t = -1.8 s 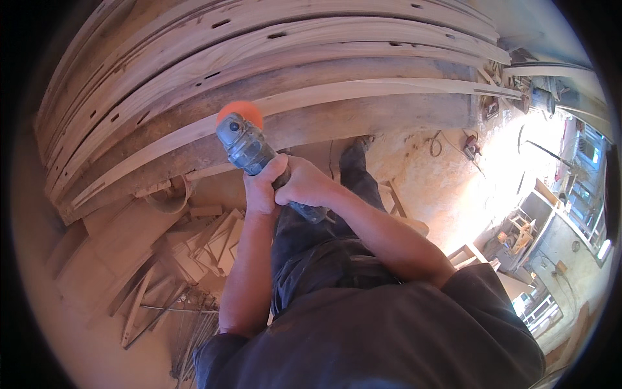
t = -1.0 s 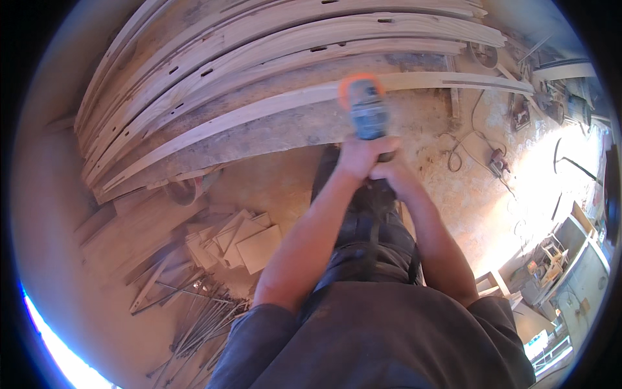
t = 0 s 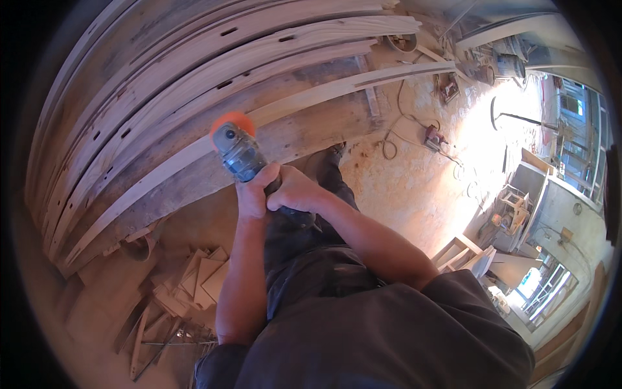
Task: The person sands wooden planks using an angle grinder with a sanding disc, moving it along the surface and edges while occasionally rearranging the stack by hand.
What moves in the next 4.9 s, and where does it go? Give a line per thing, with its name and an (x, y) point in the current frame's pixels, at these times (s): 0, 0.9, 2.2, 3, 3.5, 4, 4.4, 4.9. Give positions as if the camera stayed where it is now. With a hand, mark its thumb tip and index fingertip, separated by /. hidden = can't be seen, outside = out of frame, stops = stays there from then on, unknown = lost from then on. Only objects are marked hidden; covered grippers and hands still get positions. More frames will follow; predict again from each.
angle grinder with orange sanding disc: (246, 162) (328, 129) (259, 184) (390, 110) (399, 116) (412, 110) (392, 118) (314, 144)
long grooved wooden plank with mortise slots: (202, 147) (202, 147) (192, 163) (348, 95) stops
left hand: (277, 165)/(271, 163) (356, 141)/(349, 139) (159, 206)/(151, 204) (413, 119)/(406, 118) (426, 129)/(415, 122) (433, 128)/(425, 124) (418, 132)/(408, 127) (345, 153)/(337, 151)
right hand: (272, 202)/(267, 190) (347, 175)/(338, 161) (280, 217)/(268, 195) (398, 156)/(389, 144) (410, 155)/(400, 145) (419, 152)/(410, 144) (402, 160)/(397, 152) (335, 187)/(329, 179)

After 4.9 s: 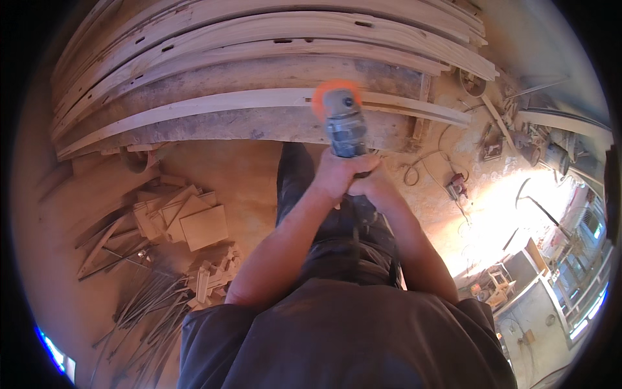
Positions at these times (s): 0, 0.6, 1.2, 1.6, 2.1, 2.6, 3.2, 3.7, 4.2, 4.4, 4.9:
angle grinder with orange sanding disc: (347, 136) (320, 127) (362, 155) (370, 136) (450, 153) (450, 153) (261, 128) (221, 129) (337, 142) (387, 146) (465, 162)
long grooved wooden plank with mortise slots: (243, 99) (259, 98) (232, 97) stops
left hand: (372, 160)/(366, 154) (253, 121)/(243, 93) (285, 127)/(286, 122) (390, 156)/(386, 151) (456, 172)/(448, 168) (459, 171)/(450, 167) (285, 137)/(286, 133) (240, 136)/(247, 132) (361, 157)/(359, 151) (407, 168)/(401, 161) (468, 181)/(457, 177)
right hand: (347, 188)/(344, 177) (303, 169)/(310, 151) (345, 194)/(348, 172) (365, 183)/(364, 168) (430, 189)/(427, 176) (432, 186)/(431, 172) (270, 177)/(271, 156) (235, 177)/(237, 158) (341, 192)/(342, 179) (382, 194)/(382, 181) (447, 191)/(444, 179)

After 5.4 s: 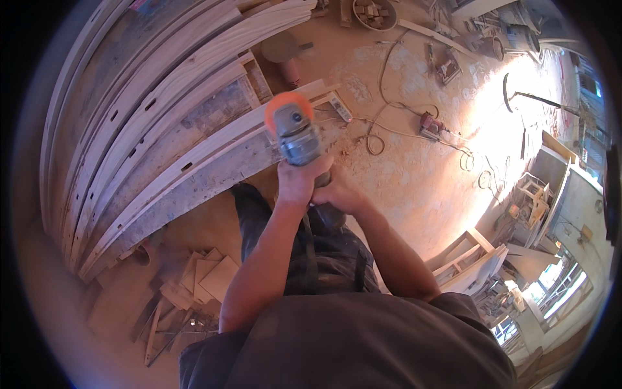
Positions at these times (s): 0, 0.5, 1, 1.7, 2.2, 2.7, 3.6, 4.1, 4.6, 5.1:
angle grinder with orange sanding disc: (301, 148) (362, 118) (191, 191) (197, 194) (176, 203) (110, 258) (181, 206) (254, 184) (270, 176) (240, 182)
long grooved wooden plank with mortise slots: (153, 192) (153, 192) (153, 192) (153, 192) (153, 192) (153, 192) (153, 192) (151, 189) (165, 178) (136, 218)
left hand: (333, 154)/(325, 148) (376, 141)/(363, 144) (207, 197)/(208, 191) (208, 208)/(212, 198) (188, 219)/(192, 212) (114, 255)/(117, 250) (189, 223)/(194, 213) (136, 216)/(124, 199) (141, 209)/(136, 195) (216, 219)/(214, 206)
right hand: (315, 194)/(312, 179) (354, 170)/(350, 158) (211, 231)/(209, 219) (217, 235)/(216, 219) (192, 244)/(191, 233) (124, 276)/(123, 255) (191, 245)/(194, 233) (244, 216)/(245, 209) (261, 210)/(262, 202) (237, 220)/(237, 213)

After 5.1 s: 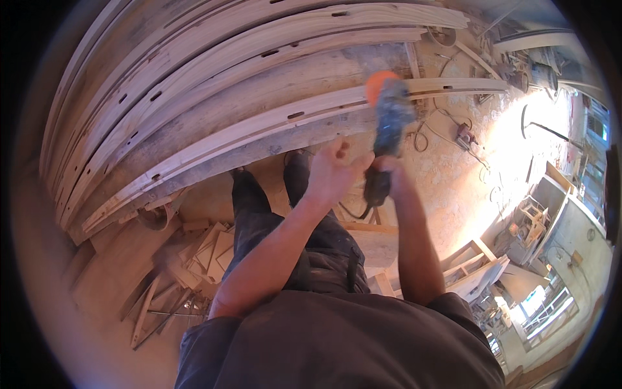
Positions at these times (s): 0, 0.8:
angle grinder with orange sanding disc: (389, 126) (288, 155)
left hand: (361, 156)/(351, 144) (313, 173)/(308, 171)
right hand: (376, 163)/(369, 158) (292, 208)/(289, 191)

